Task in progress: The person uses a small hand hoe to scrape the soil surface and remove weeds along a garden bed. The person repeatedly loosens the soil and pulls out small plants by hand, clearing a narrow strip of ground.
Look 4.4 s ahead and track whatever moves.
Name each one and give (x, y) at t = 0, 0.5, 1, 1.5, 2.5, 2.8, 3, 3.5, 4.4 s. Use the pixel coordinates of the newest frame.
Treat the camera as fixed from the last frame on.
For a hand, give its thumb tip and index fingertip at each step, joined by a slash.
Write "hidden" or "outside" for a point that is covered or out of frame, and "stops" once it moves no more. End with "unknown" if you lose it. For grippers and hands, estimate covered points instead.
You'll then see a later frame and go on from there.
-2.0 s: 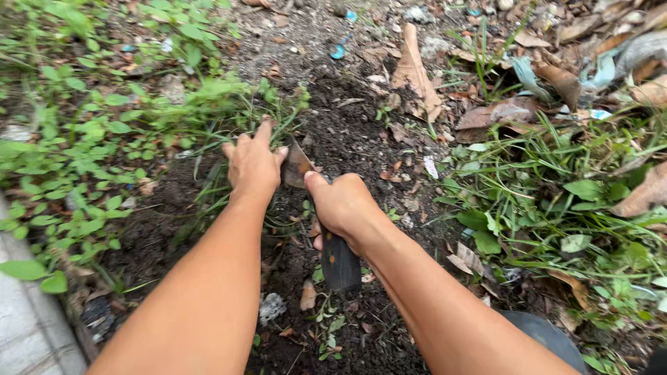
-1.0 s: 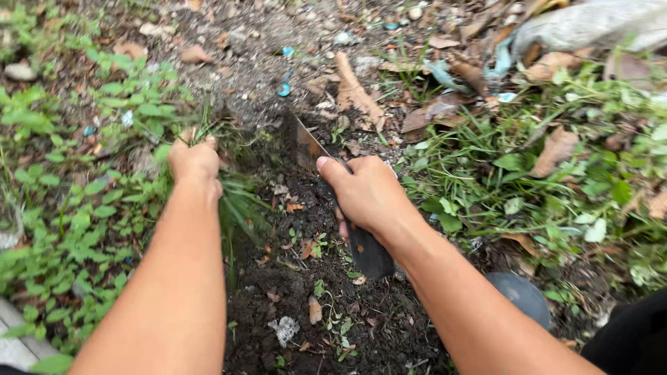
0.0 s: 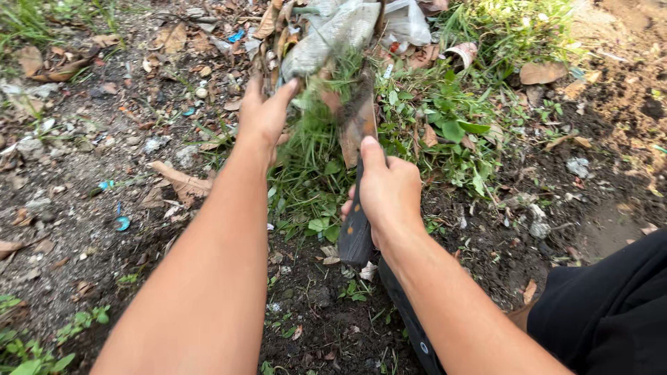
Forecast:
black-handled metal scraper hoe: (361, 172) (250, 263) (160, 374) outside outside outside outside outside (91, 331)
clump of long grass: (318, 117) (318, 142) stops
bunch of leafy weeds: hidden hidden outside outside outside outside outside outside (26, 310)
left hand: (294, 85)/(263, 77) (118, 263)/(132, 264) outside outside outside outside outside outside (40, 327)/(31, 319)
right hand: (368, 138)/(356, 169) (229, 237)/(246, 268) (121, 360)/outside outside outside outside outside outside (50, 319)/(103, 327)

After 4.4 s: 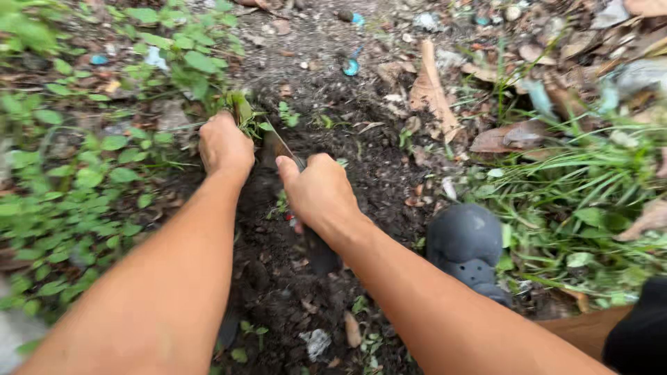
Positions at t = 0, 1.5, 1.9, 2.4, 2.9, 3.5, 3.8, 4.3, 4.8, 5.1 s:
black-handled metal scraper hoe: (298, 187) (222, 214) (226, 226) (185, 205) (195, 248) (170, 231) (112, 216) (153, 201) (147, 225) (178, 238)
bunch of leafy weeds: (238, 112) (138, 138) (83, 166) (114, 155) (131, 177) (47, 150) (44, 157) outside (45, 179) (39, 225)
left hand: (237, 132)/(235, 121) (133, 154)/(129, 157) (115, 175)/(100, 191) (128, 184)/(116, 183) (114, 184)/(109, 192) (79, 169)/(54, 183) (63, 189)/(52, 182) (27, 187)/(20, 191) (80, 207)/(64, 209) (75, 244)/(67, 256)
right hand: (285, 156)/(303, 190) (193, 177)/(212, 210) (205, 199)/(229, 226) (154, 201)/(195, 206) (165, 211)/(190, 240) (140, 199)/(169, 234) (67, 186)/(106, 218) (137, 166)/(153, 212) (138, 195)/(131, 234) (157, 210)/(187, 250)

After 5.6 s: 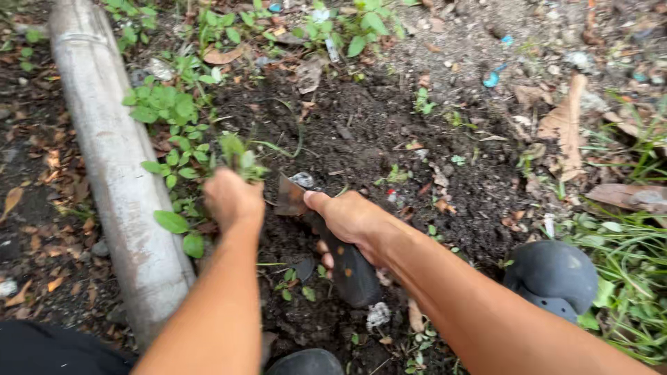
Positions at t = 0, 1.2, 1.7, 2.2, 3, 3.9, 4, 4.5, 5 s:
black-handled metal scraper hoe: (325, 231) (304, 233) (294, 222) (306, 188) (291, 174) (319, 136) (313, 130) (251, 147) (231, 117)
bunch of leafy weeds: (238, 161) (228, 182) (175, 121) (157, 134) (163, 97) (144, 107) (142, 92) (165, 80) (139, 75)
left hand: (260, 181)/(236, 179) (244, 197)/(225, 203) (200, 145)/(181, 146) (174, 157)/(157, 147) (184, 118)/(174, 121) (158, 122)/(137, 127) (159, 116)/(141, 115) (195, 105)/(172, 107) (151, 102)/(140, 99)
right hand: (314, 196)/(320, 230) (288, 208)/(310, 245) (292, 192)/(279, 227) (282, 152)/(303, 189) (284, 139)/(289, 176) (294, 99)/(317, 139) (291, 95)/(312, 137) (238, 105)/(246, 138) (219, 122)/(246, 127)

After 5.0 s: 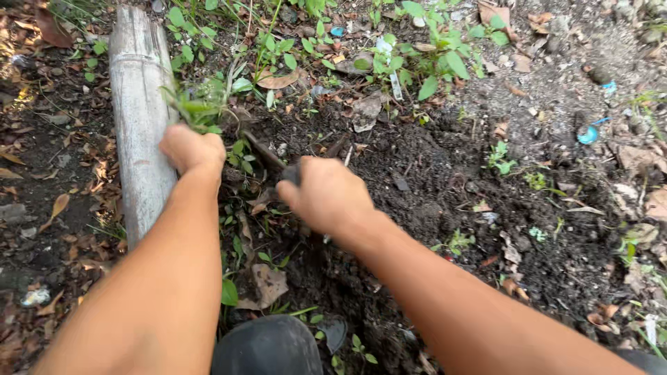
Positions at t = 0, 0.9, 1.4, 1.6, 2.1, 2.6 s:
black-handled metal scraper hoe: (289, 175) (323, 168) (334, 147) (393, 180) (652, 272) outside
bunch of leafy weeds: (198, 109) (245, 69) (238, 75) (254, 69) (444, 35) outside
left hand: (207, 136)/(196, 132) (241, 71)/(232, 74) (244, 86)/(230, 92) (266, 72)/(251, 77) (464, 31)/(441, 19) outside
right hand: (276, 182)/(303, 185) (321, 130)/(323, 149) (323, 150)/(342, 177) (370, 152)/(382, 190) outside/(620, 266) outside

